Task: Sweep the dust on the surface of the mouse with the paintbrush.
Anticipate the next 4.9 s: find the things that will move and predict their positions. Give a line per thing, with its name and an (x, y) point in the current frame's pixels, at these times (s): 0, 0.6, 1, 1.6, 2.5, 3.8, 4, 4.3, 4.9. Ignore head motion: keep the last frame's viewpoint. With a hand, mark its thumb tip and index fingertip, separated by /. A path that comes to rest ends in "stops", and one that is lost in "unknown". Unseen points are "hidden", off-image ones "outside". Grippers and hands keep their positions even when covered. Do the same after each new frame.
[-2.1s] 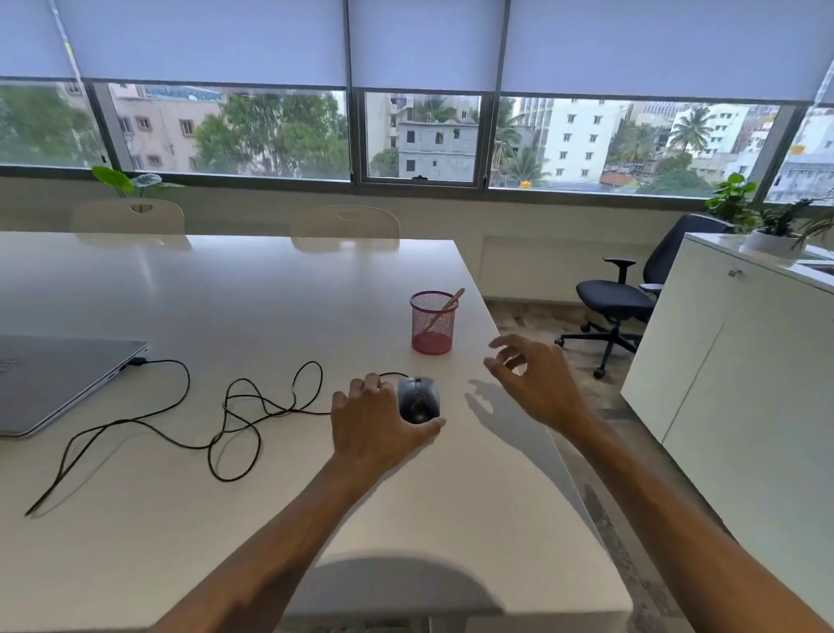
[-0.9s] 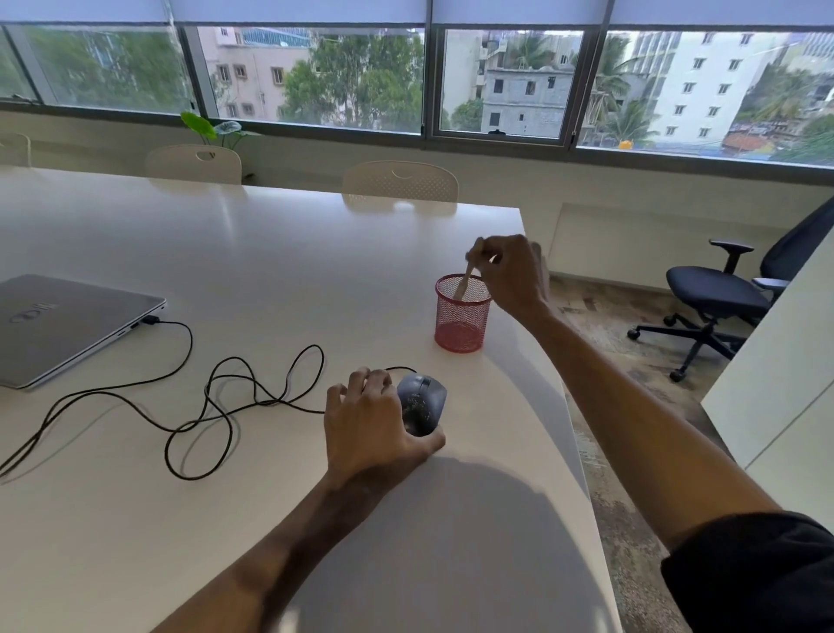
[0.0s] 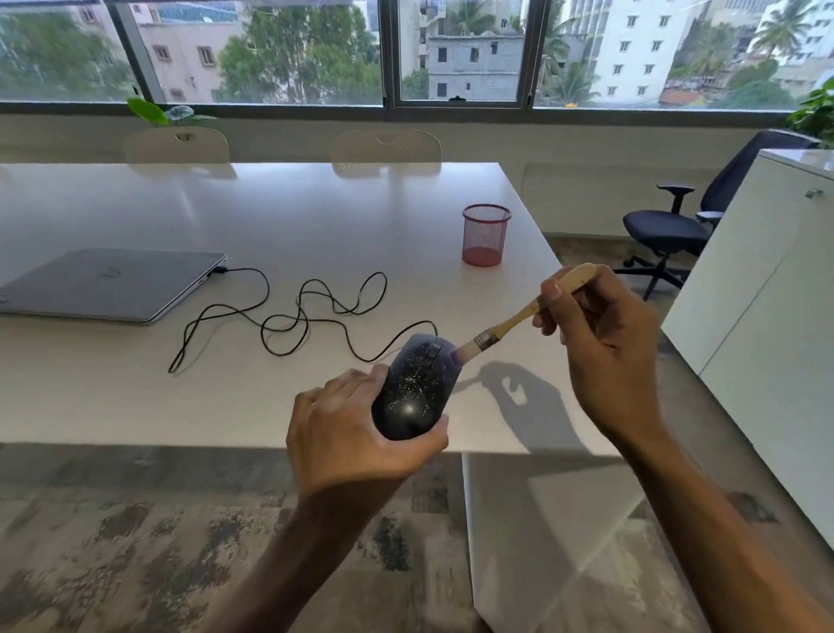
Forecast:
black wired mouse: (417, 386) (373, 599) outside outside outside outside outside outside outside
wooden-handled paintbrush: (525, 313) (538, 539) outside outside outside outside outside outside (650, 628)
left hand: (450, 424)/(398, 384) outside/(358, 563) outside/(399, 630) outside outside/(377, 605) outside/(385, 610) outside/(382, 611) outside/(382, 625) outside
right hand: (547, 286)/(539, 290) (558, 515)/(538, 534) outside outside outside outside outside outside (646, 585)/(637, 610)

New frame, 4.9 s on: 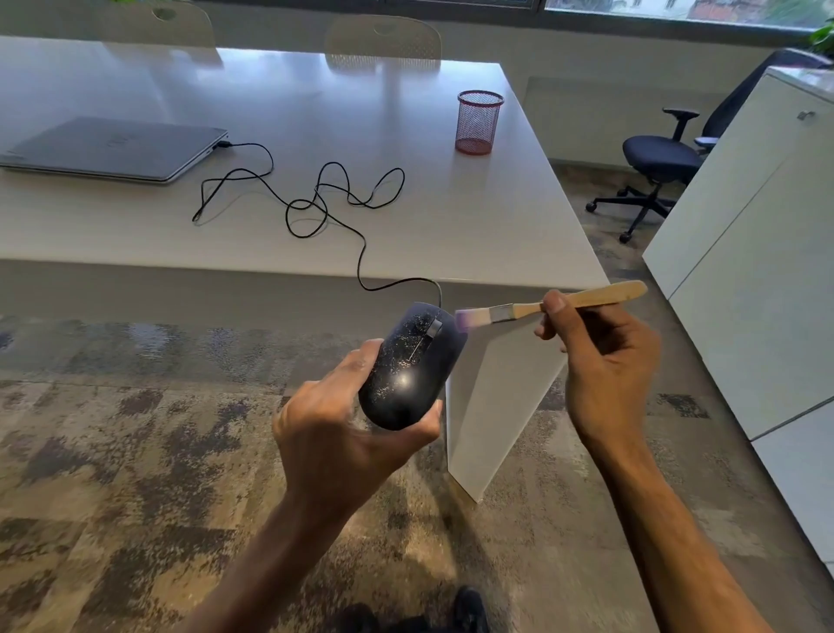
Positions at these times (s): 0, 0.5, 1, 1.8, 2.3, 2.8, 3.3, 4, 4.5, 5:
wooden-handled paintbrush: (550, 304) (531, 297) (539, 320) (480, 390) (519, 348) (470, 363) (462, 340) (494, 305) (494, 292) (512, 271)
left hand: (439, 403)/(388, 341) (442, 411)/(389, 344) (439, 409)/(387, 339) (446, 395)/(381, 331) (445, 395)/(388, 332) (445, 405)/(389, 338) (450, 412)/(392, 346) (452, 414)/(401, 346) stops
right hand: (553, 290)/(545, 303) (540, 278)/(532, 290) (545, 303)/(533, 314) (469, 389)/(460, 385) (497, 353)/(490, 357) (465, 354)/(459, 356) (462, 322)/(456, 325) (492, 284)/(487, 302) (494, 269)/(491, 280) (509, 253)/(501, 266)

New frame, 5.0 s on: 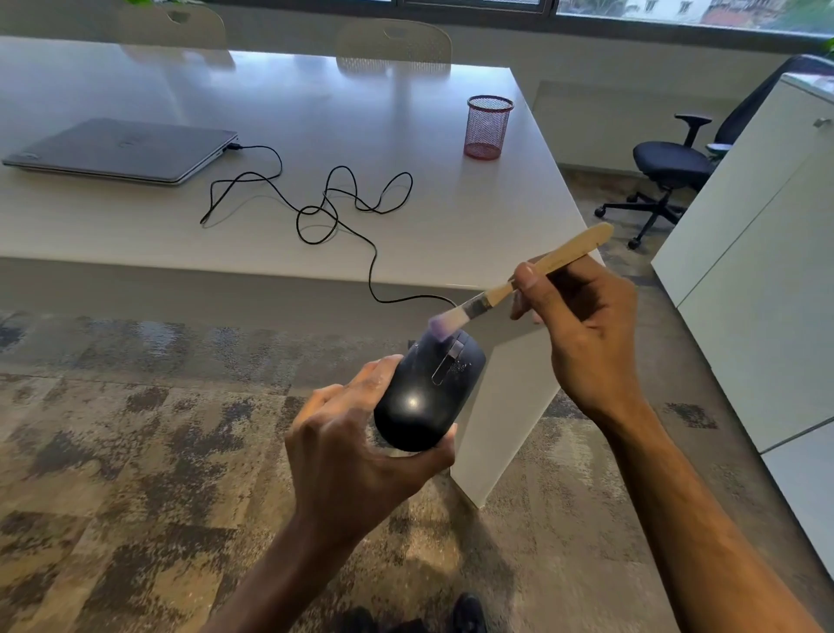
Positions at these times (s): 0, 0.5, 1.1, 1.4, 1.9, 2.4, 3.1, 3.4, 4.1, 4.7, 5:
wooden-handled paintbrush: (520, 281) (518, 284) (542, 284) (545, 285) (564, 309) (562, 337) (570, 327) (563, 343) (565, 339) (564, 328) (559, 335)
left hand: (457, 430)/(409, 351) (458, 431)/(409, 356) (464, 428)/(415, 357) (466, 425)/(415, 355) (465, 423)/(412, 354) (466, 421)/(409, 352) (470, 427)/(418, 353) (468, 429)/(417, 359) (482, 431)/(430, 356) (477, 430)/(426, 357) (475, 429)/(423, 356)
right hand: (517, 263)/(509, 275) (510, 275)/(501, 285) (537, 267)/(530, 278) (540, 270)/(533, 280) (558, 301)/(549, 300) (560, 327)/(549, 322) (573, 317)/(565, 314) (560, 329)/(552, 325) (555, 323)/(550, 324) (555, 308)/(555, 306) (548, 318)/(544, 325)

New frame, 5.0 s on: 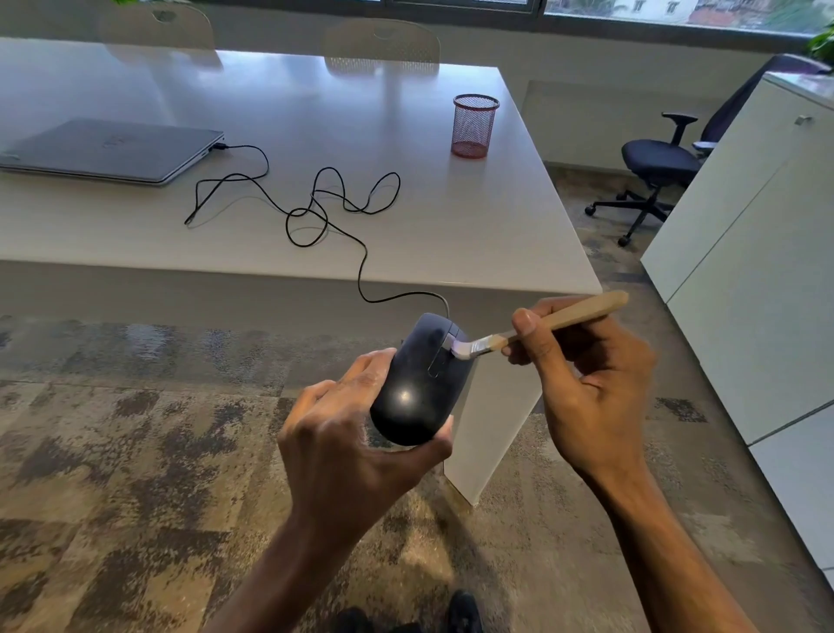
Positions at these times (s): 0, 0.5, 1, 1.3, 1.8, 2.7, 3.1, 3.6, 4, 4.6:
black wired mouse: (421, 380) (421, 377) (422, 377) (419, 369) (426, 362) (425, 352) (421, 351) (412, 346) (410, 337) (408, 341)
wooden-handled paintbrush: (534, 328) (538, 313) (528, 328) (530, 321) (535, 296) (525, 260) (505, 265) (481, 294) (444, 367) (539, 319)
left hand: (456, 423)/(405, 352) (456, 420)/(406, 347) (459, 417)/(404, 351) (456, 410)/(404, 343) (456, 399)/(404, 338) (450, 388)/(399, 329) (449, 386)/(401, 326) (441, 386)/(390, 314) (446, 362)/(385, 312) (439, 373)/(388, 316)
right hand: (524, 311)/(520, 318) (533, 302)/(532, 300) (517, 313)/(509, 317) (522, 308)/(511, 313) (529, 283)/(522, 282) (523, 245)/(506, 257) (505, 246)/(489, 257) (479, 283)/(462, 288) (435, 350)/(424, 364) (540, 307)/(520, 312)

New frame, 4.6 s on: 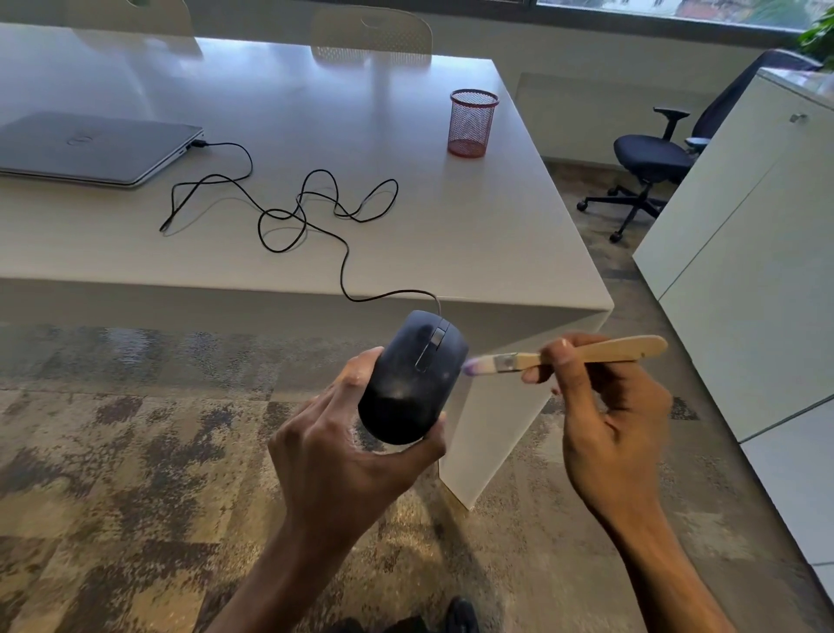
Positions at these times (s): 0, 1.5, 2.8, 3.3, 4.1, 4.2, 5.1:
black wired mouse: (413, 377) (435, 387) (440, 394) (447, 396) (454, 399) (455, 399) (446, 406)
wooden-handled paintbrush: (563, 356) (572, 345) (569, 316) (573, 319) (590, 337) (590, 330) (592, 359)
left hand: (450, 417)/(388, 347) (474, 431)/(413, 355) (471, 437)/(410, 373) (478, 444)/(415, 368) (486, 448)/(424, 371) (486, 448)/(424, 370) (480, 451)/(413, 380)
right hand: (563, 343)/(541, 347) (564, 333)/(548, 329) (554, 305)/(542, 304) (562, 309)/(550, 306) (566, 322)/(553, 323) (566, 317)/(556, 317) (573, 336)/(556, 343)

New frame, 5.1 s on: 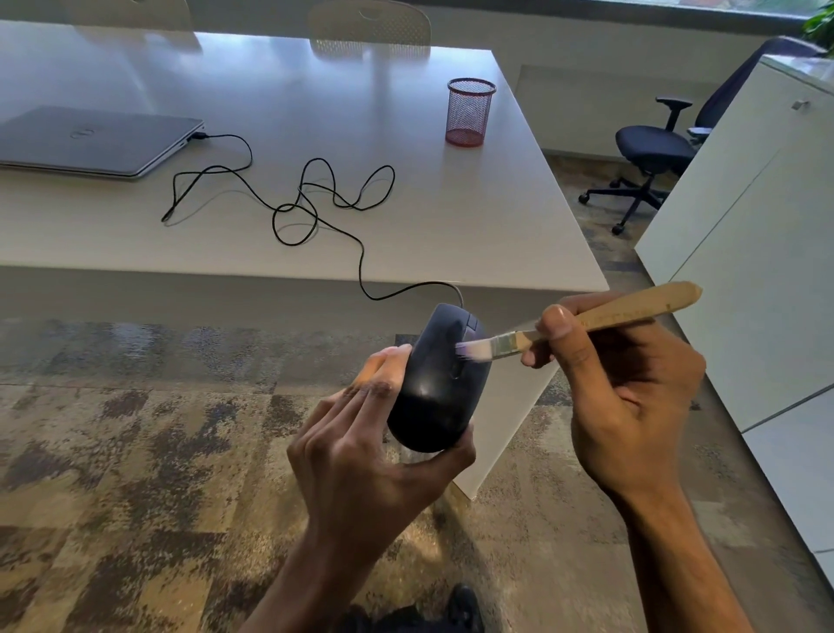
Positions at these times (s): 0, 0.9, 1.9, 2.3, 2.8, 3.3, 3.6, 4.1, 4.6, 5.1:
black wired mouse: (439, 378) (434, 388) (440, 397) (436, 390) (430, 388) (436, 388) (437, 387) (430, 379) (419, 369) (413, 371)
wooden-handled paintbrush: (576, 324) (550, 320) (552, 302) (547, 342) (536, 326) (533, 308) (541, 288) (525, 316) (473, 409) (563, 356)
left hand: (472, 420)/(408, 354) (461, 439)/(398, 358) (463, 443)/(403, 366) (459, 443)/(399, 365) (455, 439)/(397, 358) (458, 434)/(404, 360) (458, 432)/(402, 357) (455, 432)/(398, 347) (461, 411)/(389, 340) (444, 412)/(381, 335)
right hand: (557, 303)/(542, 310) (522, 308)/(514, 309) (532, 289)/(528, 291) (522, 328)/(511, 335) (514, 314)/(503, 322) (526, 286)/(506, 299) (533, 273)/(515, 282) (517, 302)/(499, 305) (466, 396)/(444, 411) (554, 346)/(536, 344)

